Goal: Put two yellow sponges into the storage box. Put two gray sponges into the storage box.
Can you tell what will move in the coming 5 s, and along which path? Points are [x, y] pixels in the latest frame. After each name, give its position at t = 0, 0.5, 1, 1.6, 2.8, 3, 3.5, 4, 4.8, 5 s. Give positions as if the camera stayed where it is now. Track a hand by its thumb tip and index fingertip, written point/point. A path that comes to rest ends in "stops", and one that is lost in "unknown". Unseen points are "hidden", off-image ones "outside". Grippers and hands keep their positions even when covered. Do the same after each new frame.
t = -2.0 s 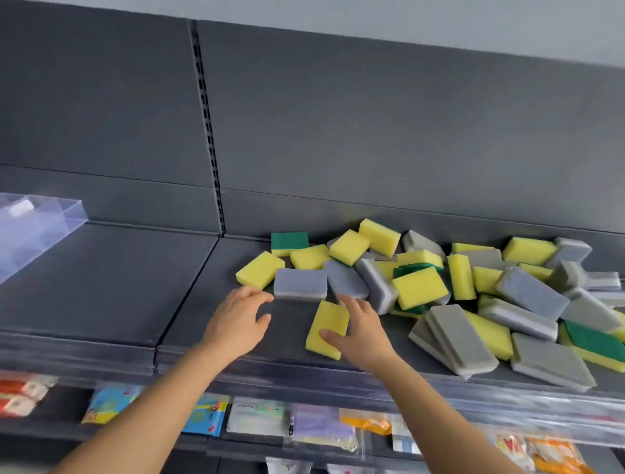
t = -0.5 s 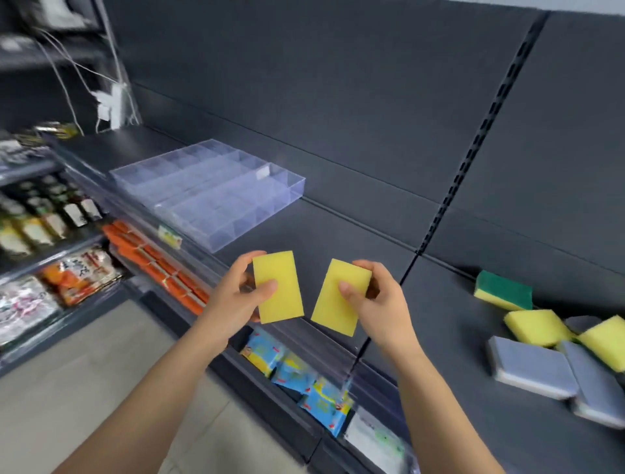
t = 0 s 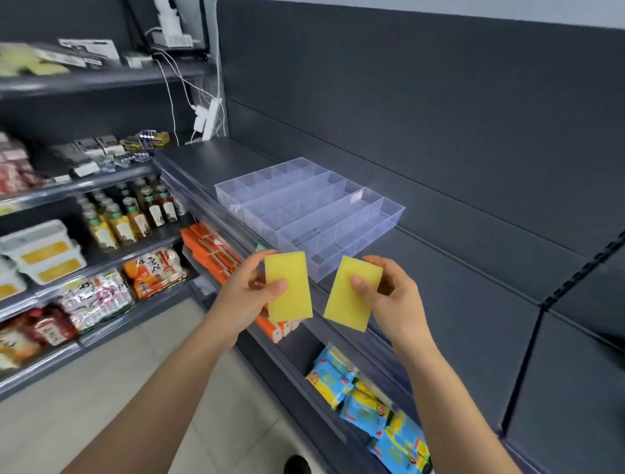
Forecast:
yellow sponge: [288, 286] [264, 195] [270, 152] [292, 142] [304, 162] stops
yellow sponge: [353, 293] [312, 202] [308, 161] [315, 158] [317, 170] stops
left hand: [288, 281]/[283, 253] [264, 195]/[261, 174] [269, 157]/[270, 138] [291, 146]/[296, 132] [299, 163]/[304, 155] [300, 163]/[303, 157] [298, 160]/[305, 152] [327, 207]/[339, 198] [486, 355]/[508, 354] [548, 389]/[578, 388]
right hand: [353, 276]/[361, 259] [313, 190]/[320, 178] [311, 157]/[317, 146] [319, 157]/[324, 147] [321, 175]/[323, 167] [324, 178]/[323, 168] [324, 175]/[331, 167] [361, 247]/[375, 237] [540, 459]/[588, 458] outside

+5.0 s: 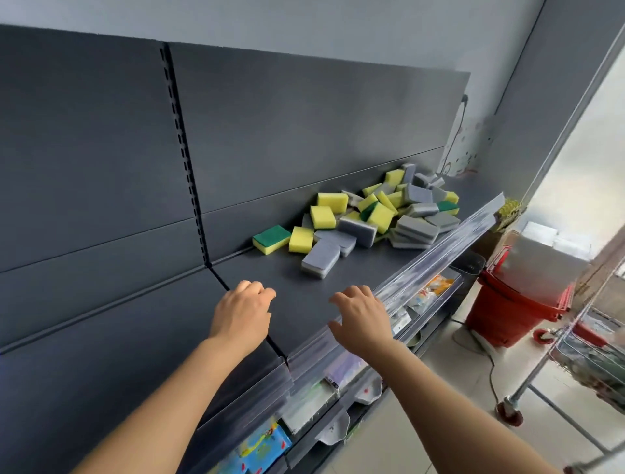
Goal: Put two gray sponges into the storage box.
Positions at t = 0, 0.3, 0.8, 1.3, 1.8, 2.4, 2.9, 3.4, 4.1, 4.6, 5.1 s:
gray sponge: [320, 258] [320, 258] [329, 251] [316, 251] [295, 290] [150, 419] outside outside outside outside outside
gray sponge: [337, 241] [337, 241] [336, 229] [343, 240] [324, 260] [191, 363] outside outside outside outside outside
left hand: [273, 304]/[277, 287] [308, 264]/[308, 252] [336, 266]/[323, 247] [321, 249]/[313, 245] [278, 269]/[276, 272] [117, 413]/[96, 396] outside outside outside outside outside
right hand: [328, 314]/[329, 291] [343, 272]/[344, 256] [346, 253]/[338, 233] [348, 253]/[344, 241] [315, 238]/[313, 237] [175, 348]/[169, 320] outside outside outside outside outside

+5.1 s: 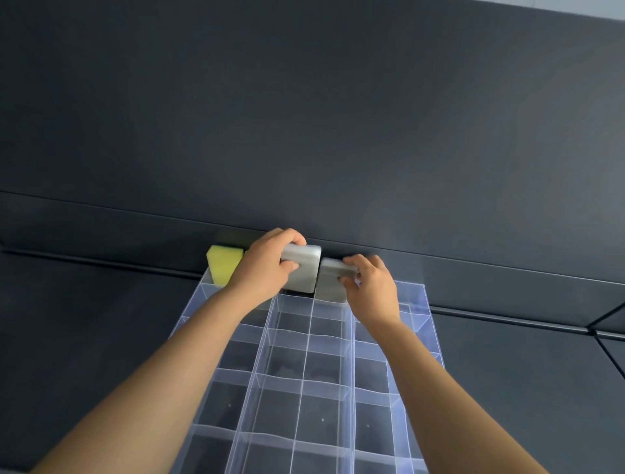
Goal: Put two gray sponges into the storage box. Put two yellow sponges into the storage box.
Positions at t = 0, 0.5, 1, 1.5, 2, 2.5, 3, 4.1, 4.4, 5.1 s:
left hand: [293, 261]/[302, 247] [285, 276]/[295, 269] [327, 298]/[331, 281] [459, 364]/[463, 345] outside outside outside outside outside outside
right hand: [345, 276]/[345, 259] [352, 289]/[341, 276] [378, 310]/[383, 287] [548, 408]/[555, 378] outside outside outside outside outside outside

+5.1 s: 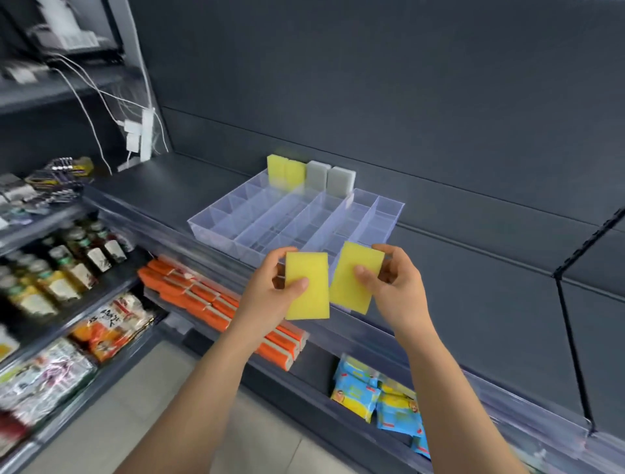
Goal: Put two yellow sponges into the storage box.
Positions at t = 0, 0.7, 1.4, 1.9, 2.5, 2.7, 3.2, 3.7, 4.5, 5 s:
yellow sponge with green pad: [307, 285] [254, 192] [250, 163] [256, 156] [264, 151] [271, 155] [273, 175] stops
yellow sponge: [356, 277] [292, 187] [291, 167] [294, 173] [290, 182] stops
left hand: [307, 277]/[300, 251] [253, 187]/[248, 170] [249, 161]/[249, 143] [254, 154]/[254, 137] [261, 154]/[262, 135] [267, 156]/[270, 142] [263, 175]/[272, 164] [265, 178]/[272, 167] [343, 227]/[355, 220] [476, 304]/[491, 293]
right hand: [355, 266]/[368, 248] [290, 177]/[302, 165] [293, 164]/[300, 152] [298, 169]/[303, 158] [294, 189]/[295, 182] [296, 191]/[296, 182] [298, 190]/[296, 180] [293, 190]/[298, 175] [398, 255]/[421, 244] [543, 378]/[573, 368]

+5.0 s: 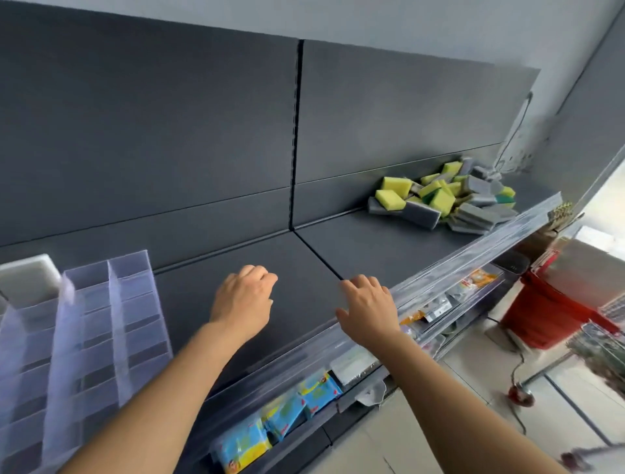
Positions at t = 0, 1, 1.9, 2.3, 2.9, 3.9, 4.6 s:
yellow sponge: [390, 199] [390, 199] [391, 200] [388, 200] [363, 211] [209, 344] outside
yellow sponge: [442, 202] [442, 202] [427, 204] [419, 195] [390, 196] [250, 299] [20, 324]
left hand: [272, 294]/[273, 277] [397, 214]/[397, 203] [396, 205]/[376, 184] [388, 199]/[373, 185] [358, 208]/[345, 196] [198, 340]/[166, 325] outside
right hand: [335, 304]/[340, 284] [423, 228]/[428, 216] [436, 204]/[425, 195] [419, 200]/[417, 190] [383, 189]/[378, 178] [229, 291]/[227, 271] outside/[1, 287]

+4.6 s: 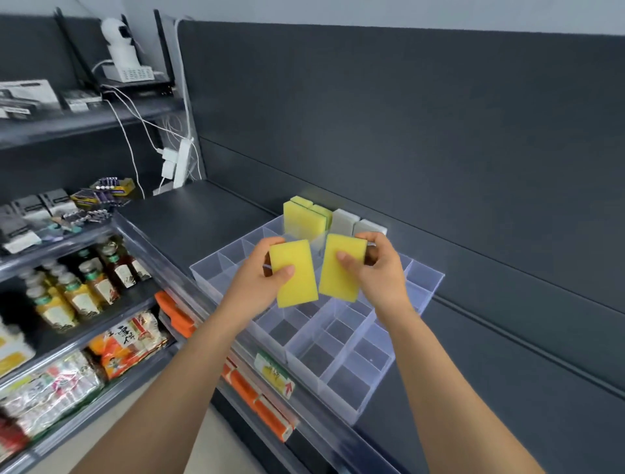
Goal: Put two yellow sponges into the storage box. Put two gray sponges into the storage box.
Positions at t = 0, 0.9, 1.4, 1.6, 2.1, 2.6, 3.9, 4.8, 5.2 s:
yellow sponge: [294, 273] [256, 199] [264, 194] [266, 194] [273, 203] [276, 215] [277, 217] hidden hidden
yellow sponge: [342, 267] [296, 213] [296, 216] [296, 226] [296, 227] [297, 226] [298, 229] hidden hidden
left hand: [293, 264]/[287, 238] [260, 203]/[259, 183] [270, 199]/[271, 180] [272, 200]/[275, 182] [278, 208]/[286, 195] [279, 221]/[287, 209] [339, 276]/[352, 259] outside outside
right hand: [339, 251]/[354, 238] [304, 213]/[316, 206] [310, 216]/[317, 205] [307, 230]/[316, 220] [309, 230]/[317, 221] [308, 230]/[317, 221] [379, 299]/[403, 282] outside outside

